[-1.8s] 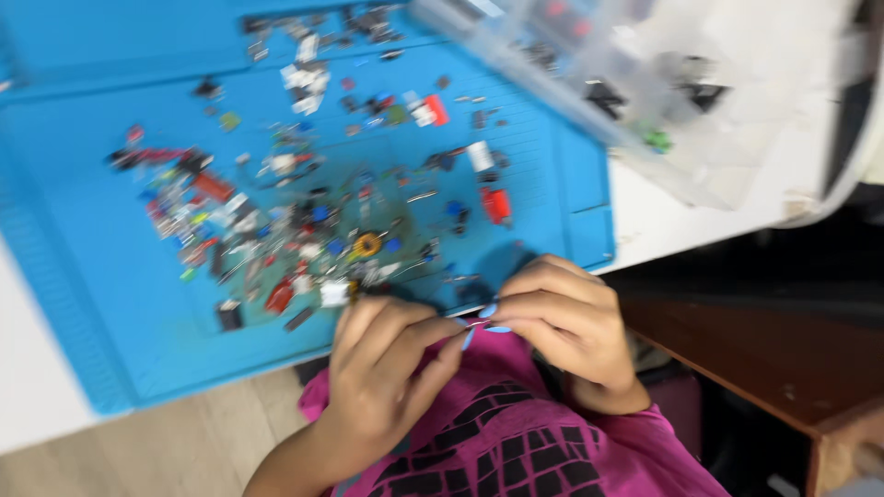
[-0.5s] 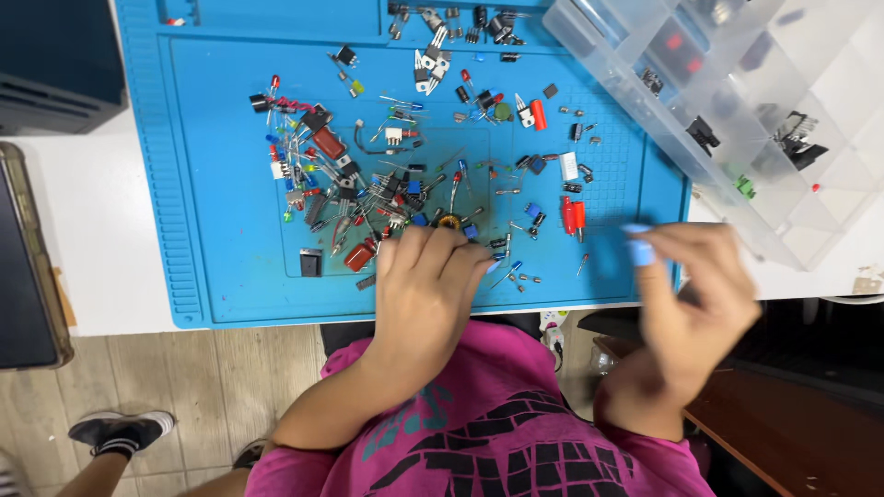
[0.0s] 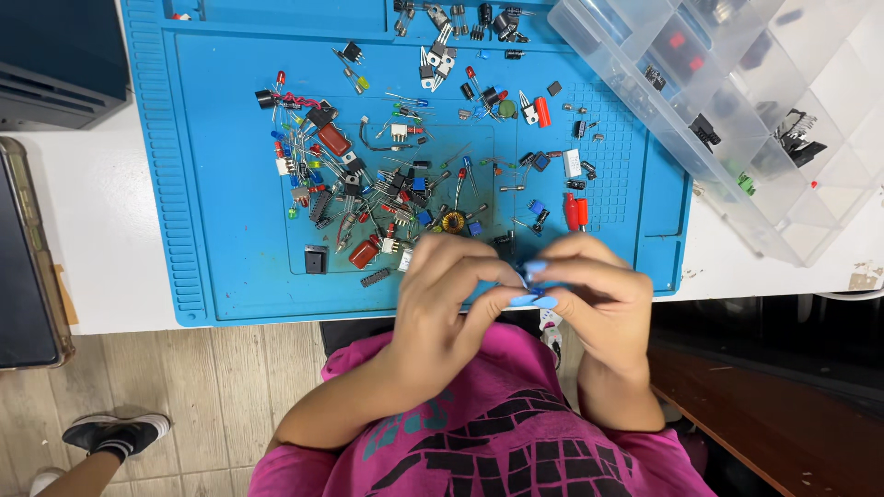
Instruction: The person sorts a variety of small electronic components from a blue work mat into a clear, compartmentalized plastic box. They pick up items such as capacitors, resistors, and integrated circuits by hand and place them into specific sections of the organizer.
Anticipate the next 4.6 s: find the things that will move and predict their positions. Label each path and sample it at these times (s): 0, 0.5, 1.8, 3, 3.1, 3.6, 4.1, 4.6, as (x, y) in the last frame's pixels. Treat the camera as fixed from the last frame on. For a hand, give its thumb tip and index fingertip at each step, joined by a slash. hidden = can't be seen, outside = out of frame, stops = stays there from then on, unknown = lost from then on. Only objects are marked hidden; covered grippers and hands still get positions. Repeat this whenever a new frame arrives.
blue LED: (529, 287) (590, 291) hidden hidden hidden hidden hidden hidden
blue square trimmer potentiometer: (475, 228) (475, 228) hidden (537, 293) (536, 296) (562, 300) (726, 242) (790, 205)
left hand: (521, 286)/(519, 281) (483, 261)/(487, 249) (501, 256)/(501, 253) (539, 306)/(540, 288) (542, 303)/(541, 290) (553, 295)/(545, 284) (459, 274)/(456, 275) (444, 277)/(435, 281)
right hand: (541, 295)/(535, 272) (604, 285)/(594, 283) (855, 205)/(854, 196) (542, 295)/(545, 277) (546, 299)/(543, 284) (590, 297)/(596, 291) (737, 240)/(769, 231) (779, 203)/(821, 192)

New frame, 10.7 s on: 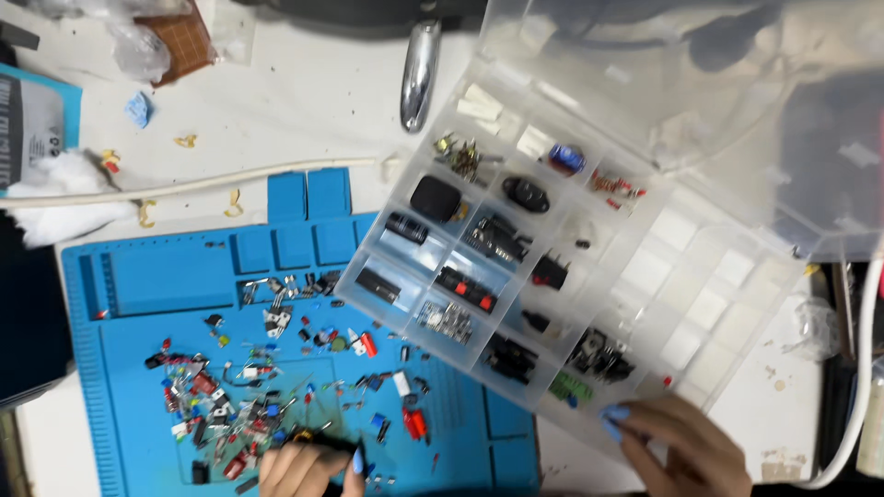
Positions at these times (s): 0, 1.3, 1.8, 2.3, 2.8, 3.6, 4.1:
blue square trimmer potentiometer: (612, 421) (630, 433) (646, 449) outside outside (500, 485) (441, 462)
left hand: (353, 454)/(354, 466) (340, 464)/(338, 463) (340, 468)/(337, 465) (339, 470)/(338, 464) (338, 465)/(340, 458) (344, 487)/(342, 486) outside
right hand: (616, 433)/(614, 414) (622, 439)/(663, 432) (636, 454)/(669, 435) outside outside (491, 486)/(506, 474) (451, 462)/(445, 447)

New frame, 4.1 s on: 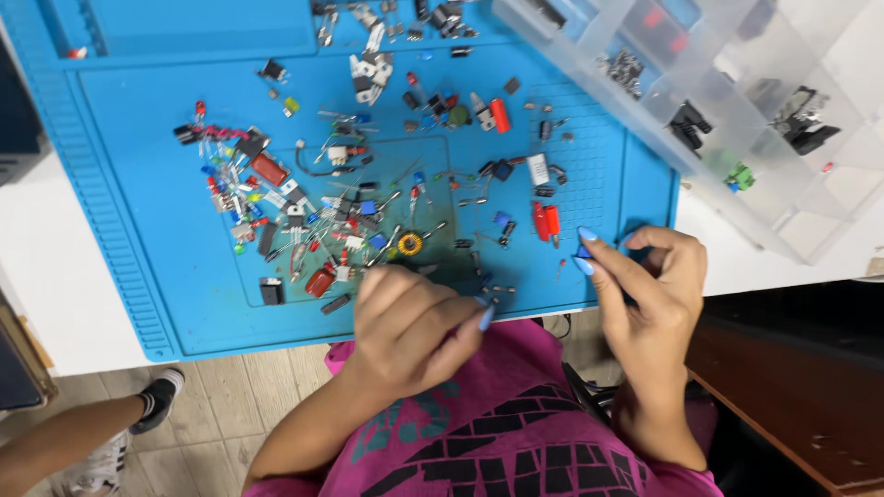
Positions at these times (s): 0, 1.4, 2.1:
blue LED: (491, 279) (491, 279) (583, 325)
left hand: (483, 317)/(478, 311) (468, 294)/(460, 293) (531, 320)/(531, 306)
right hand: (591, 254)/(588, 235) (549, 309)/(550, 300) (607, 335)/(613, 325)

